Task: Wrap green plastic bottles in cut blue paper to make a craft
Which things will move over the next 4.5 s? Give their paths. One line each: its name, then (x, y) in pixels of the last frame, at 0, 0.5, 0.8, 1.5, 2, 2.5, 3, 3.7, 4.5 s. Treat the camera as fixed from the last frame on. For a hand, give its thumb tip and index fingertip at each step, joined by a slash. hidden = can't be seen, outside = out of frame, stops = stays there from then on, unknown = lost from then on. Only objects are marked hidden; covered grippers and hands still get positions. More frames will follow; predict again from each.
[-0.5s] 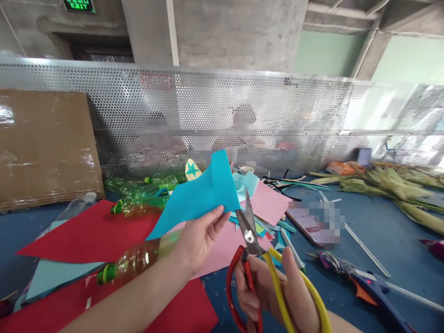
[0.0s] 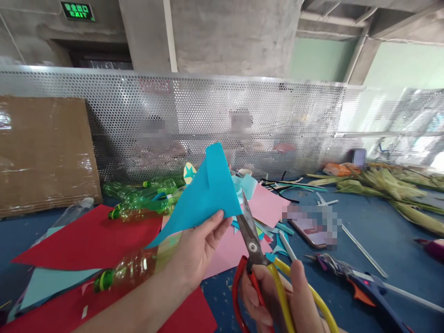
large blue paper sheet: (206, 196) (208, 195) (209, 194) (212, 201) (212, 201) (210, 199) (209, 199) (212, 206) (211, 208)
scissors with red and yellow handles: (256, 256) (259, 260) (260, 260) (263, 256) (259, 254) (262, 255) (262, 254) (265, 249) (266, 249)
left hand: (221, 211)/(211, 195) (223, 212)/(213, 197) (222, 211)/(213, 195) (231, 219)/(219, 208) (234, 220)/(221, 214) (235, 220)/(225, 215) (235, 218)/(227, 217) (244, 230)/(237, 231) (245, 229)/(238, 230)
right hand: (292, 256)/(251, 301) (303, 265)/(261, 311) (305, 269)/(272, 324) (313, 258)/(261, 311) (295, 266)/(259, 302) (303, 258)/(259, 303) (294, 256)/(265, 308) (312, 249)/(263, 297) (300, 243)/(267, 298)

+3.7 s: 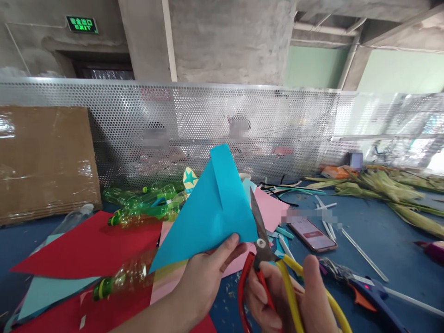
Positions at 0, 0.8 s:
right hand: (310, 254)/(263, 303) (298, 247)/(267, 304)

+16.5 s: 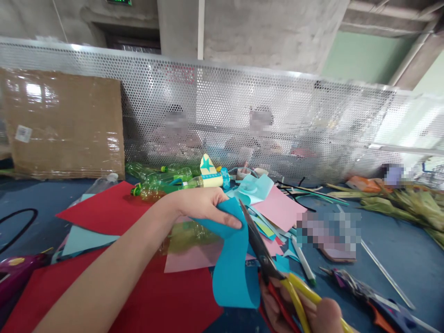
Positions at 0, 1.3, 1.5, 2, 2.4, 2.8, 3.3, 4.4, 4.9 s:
large blue paper sheet: (233, 252) (235, 254) (236, 254) (237, 216) (230, 187) (243, 196) (303, 200) (325, 196) (272, 225)
scissors with red and yellow handles: hidden (266, 266) (266, 265) (283, 223) (276, 240) stops
yellowish-green plastic bottle with green cap: (182, 237) (182, 237) (182, 237) (182, 237) (182, 237) (182, 237) (182, 237) (177, 281) (199, 234)
blue paper strip: hidden hidden hidden hidden hidden hidden (223, 174) (222, 211) (222, 211)
left hand: (241, 230)/(233, 235) (246, 241)/(245, 244) (246, 241)/(247, 244) (224, 198)/(225, 199) (210, 158)/(217, 154) (220, 163)/(228, 161) (204, 171)/(210, 173) (168, 318)/(200, 277) (222, 237)/(217, 225)

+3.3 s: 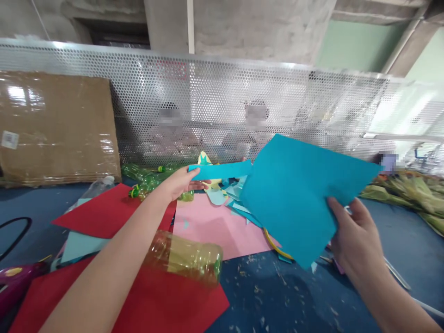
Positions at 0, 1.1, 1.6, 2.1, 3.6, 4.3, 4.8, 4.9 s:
large blue paper sheet: (302, 192) (323, 188) (273, 219) (228, 247) (251, 222) (252, 265) (247, 256) (242, 245)
yellowish-green plastic bottle with green cap: (180, 256) (174, 285) (196, 233) hidden (187, 236) (194, 257) (191, 251) (193, 248)
blue paper strip: (221, 171) (222, 208) stops
left hand: (202, 169)/(208, 171) (172, 318)/(203, 275) (223, 234)/(217, 222) (211, 181)/(224, 204) (221, 192)/(226, 189) (241, 223)/(248, 201) (242, 218)/(245, 217) (243, 212)/(249, 219)
right hand: (322, 197)/(326, 190) (324, 202)/(351, 217) unknown

